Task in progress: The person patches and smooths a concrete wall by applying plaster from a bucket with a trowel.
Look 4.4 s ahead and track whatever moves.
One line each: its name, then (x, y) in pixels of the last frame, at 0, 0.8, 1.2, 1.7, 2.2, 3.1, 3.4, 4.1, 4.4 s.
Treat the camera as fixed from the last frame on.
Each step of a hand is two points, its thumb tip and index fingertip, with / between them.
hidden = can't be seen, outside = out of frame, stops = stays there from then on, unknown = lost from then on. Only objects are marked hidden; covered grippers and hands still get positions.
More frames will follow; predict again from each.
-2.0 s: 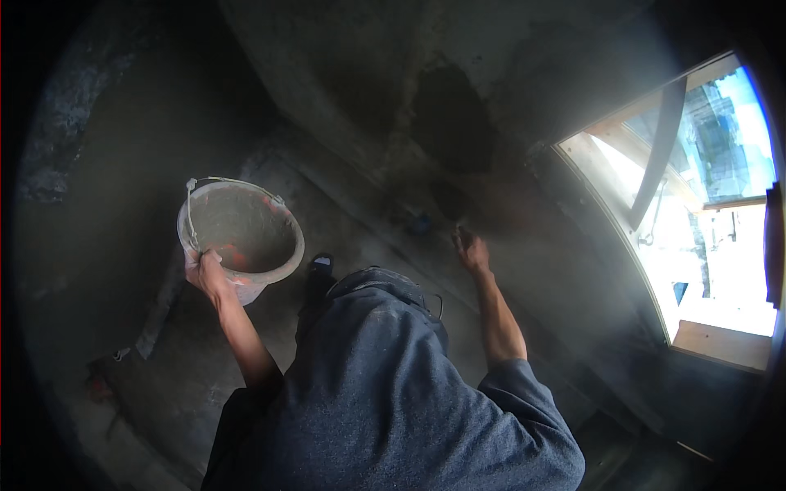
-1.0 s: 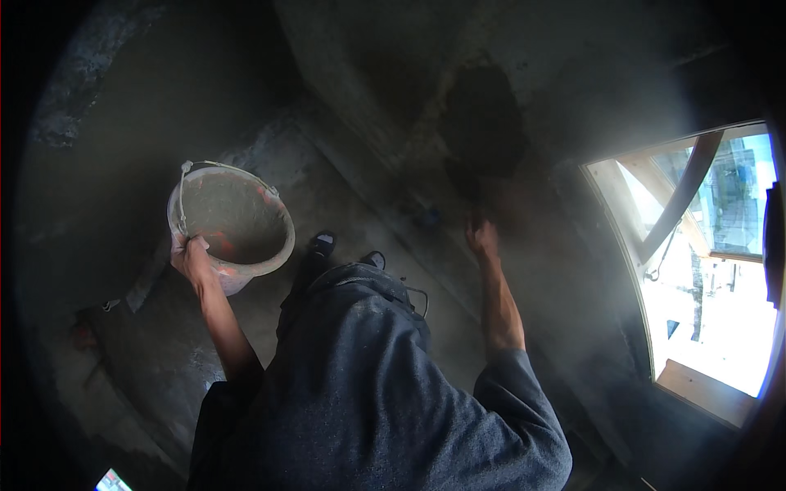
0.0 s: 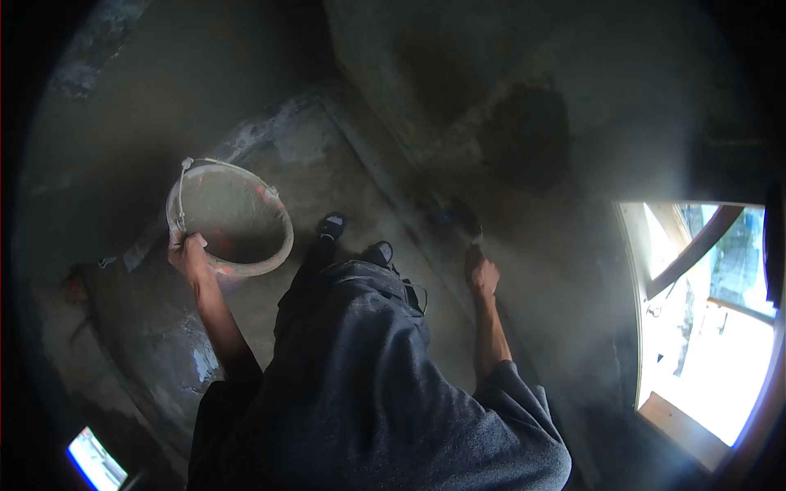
plaster-coated orange bucket: (230, 221) (234, 217) (236, 212) (239, 212) (248, 204) (244, 203) stops
metal plastering trowel: (465, 223) (471, 200) (491, 189) (489, 189) (536, 221) (582, 262) (564, 219) (557, 211) (504, 236)
left hand: (196, 241)/(190, 220) (198, 234)/(194, 211) (203, 230)/(198, 206) (212, 229)/(209, 209) (216, 222)/(212, 215) (215, 209)/(219, 210) (209, 206)/(213, 203) (211, 209)/(213, 191) (212, 204)/(214, 193)
right hand: (473, 258)/(479, 254) (472, 235)/(478, 231) (491, 221)/(498, 219) (489, 224)/(497, 217) (509, 235)/(514, 230) (556, 299)/(559, 301) (549, 244)/(558, 236) (532, 243)/(539, 244) (492, 265)/(503, 265)

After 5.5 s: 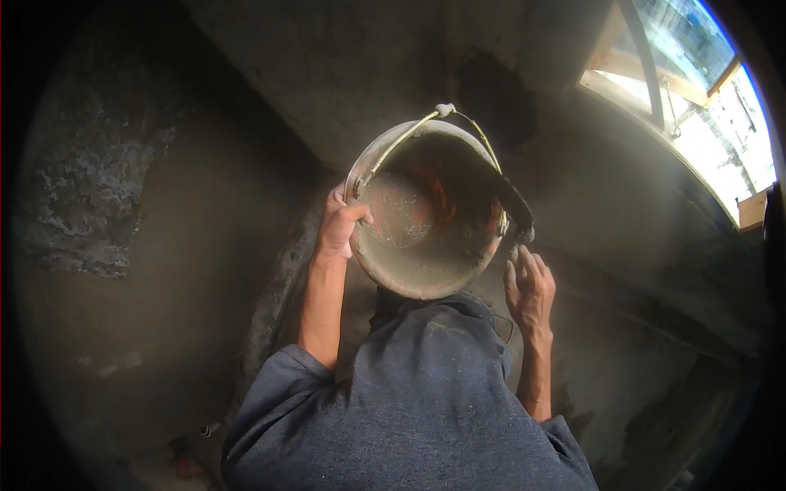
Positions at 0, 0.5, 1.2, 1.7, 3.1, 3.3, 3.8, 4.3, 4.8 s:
plaster-coated orange bucket: (426, 209) (401, 207) (358, 196) (344, 181) (326, 174) (329, 177) (333, 179) (333, 172) (335, 169)
metal plastering trowel: (515, 211) (456, 208) (396, 186) (378, 213) (364, 178) (366, 195) (348, 210) (345, 180) (371, 196)
left hand: (367, 220)/(374, 186) (355, 203)/(371, 173) (326, 185)/(348, 161) (324, 171)/(346, 150) (319, 161)/(339, 147) (320, 164)/(343, 148) (322, 168)/(342, 155) (313, 165)/(336, 144) (313, 163)/(336, 142)
right hand: (511, 272)/(523, 254) (482, 255)/(488, 233) (436, 183)/(439, 179) (413, 199)/(416, 198) (384, 180)/(390, 174) (384, 198)/(393, 199) (379, 206)/(384, 216) (361, 189)/(360, 199) (400, 212)/(396, 201)

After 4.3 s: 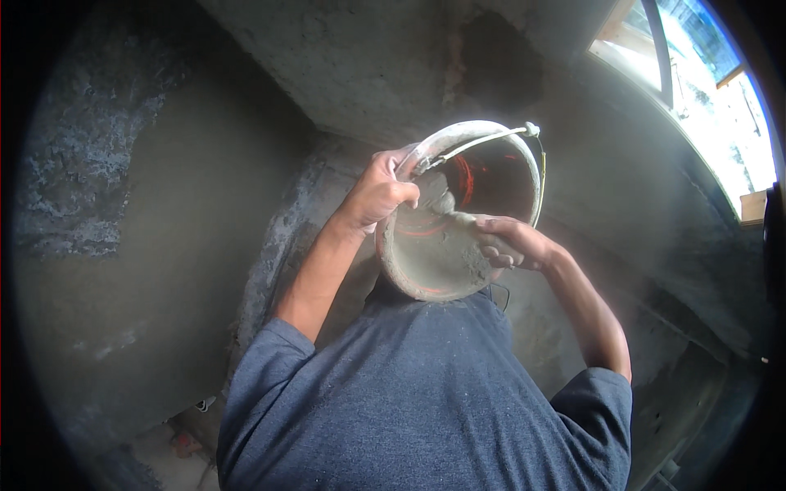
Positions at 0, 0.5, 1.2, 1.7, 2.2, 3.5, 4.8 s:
plaster-coated orange bucket: (458, 211) (460, 206) (448, 209) (454, 203) (438, 190) (336, 155) (332, 156)
metal plastering trowel: (440, 200) (466, 211) (450, 214) (426, 224) (466, 158) (507, 193) (517, 160)
left hand: (416, 198)/(444, 159) (415, 194)/(442, 155) (413, 194)/(436, 164) (409, 194)/(431, 162) (380, 192)/(394, 154) (298, 139)/(309, 116) (295, 134)/(306, 116)
right hand: (483, 222)/(465, 225) (517, 238)/(501, 218) (494, 224)/(501, 239) (474, 233)/(477, 254) (520, 207)/(497, 208) (467, 189)/(477, 194) (474, 140)/(488, 159)

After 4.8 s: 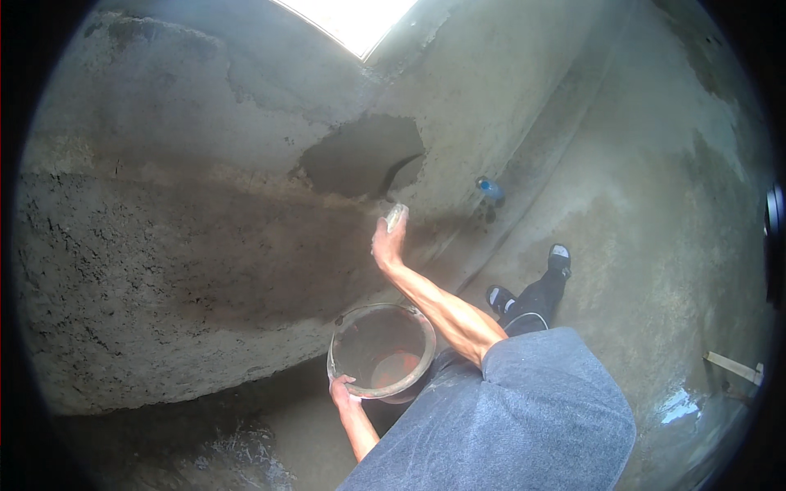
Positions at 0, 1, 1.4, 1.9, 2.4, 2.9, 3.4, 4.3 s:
plaster-coated orange bucket: (382, 352) (385, 356) (387, 357) (383, 352) (384, 359) (383, 365) (386, 363) (397, 358)
metal plastering trowel: (403, 179) (393, 185) (373, 202) (386, 188) (411, 190) (310, 193) (399, 183) (367, 175)
left hand: (349, 379)/(338, 365) (353, 381)/(342, 368) (355, 381)/(343, 366) (353, 378)/(341, 366) (356, 385)/(342, 369) (356, 391)/(341, 377) (359, 391)/(346, 378) (373, 386)/(359, 375)
right hand: (381, 220)/(403, 207) (367, 236)/(386, 230) (355, 255)/(375, 241) (363, 237)/(375, 230) (384, 230)/(399, 229) (315, 258)/(329, 242) (374, 223)/(388, 217) (421, 184)/(410, 166)

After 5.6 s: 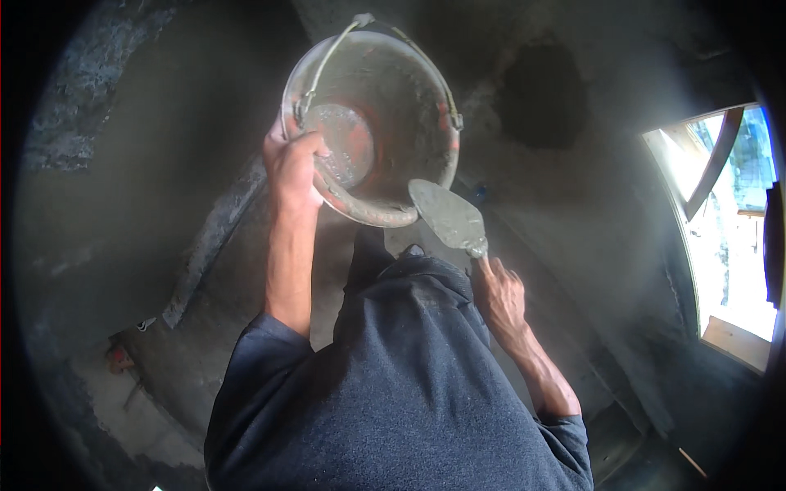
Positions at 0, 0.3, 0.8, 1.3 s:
plaster-coated orange bucket: (371, 128) (359, 134) (366, 126) (358, 117)
metal plastering trowel: (451, 220) (496, 206) (417, 195) (466, 217)
left hand: (322, 142)/(317, 102) (312, 155)/(304, 110) (315, 133)/(313, 89) (310, 97)/(330, 66)
right hand: (481, 275)/(480, 256) (506, 262)/(512, 242) (435, 257)/(438, 233) (470, 288)/(483, 257)

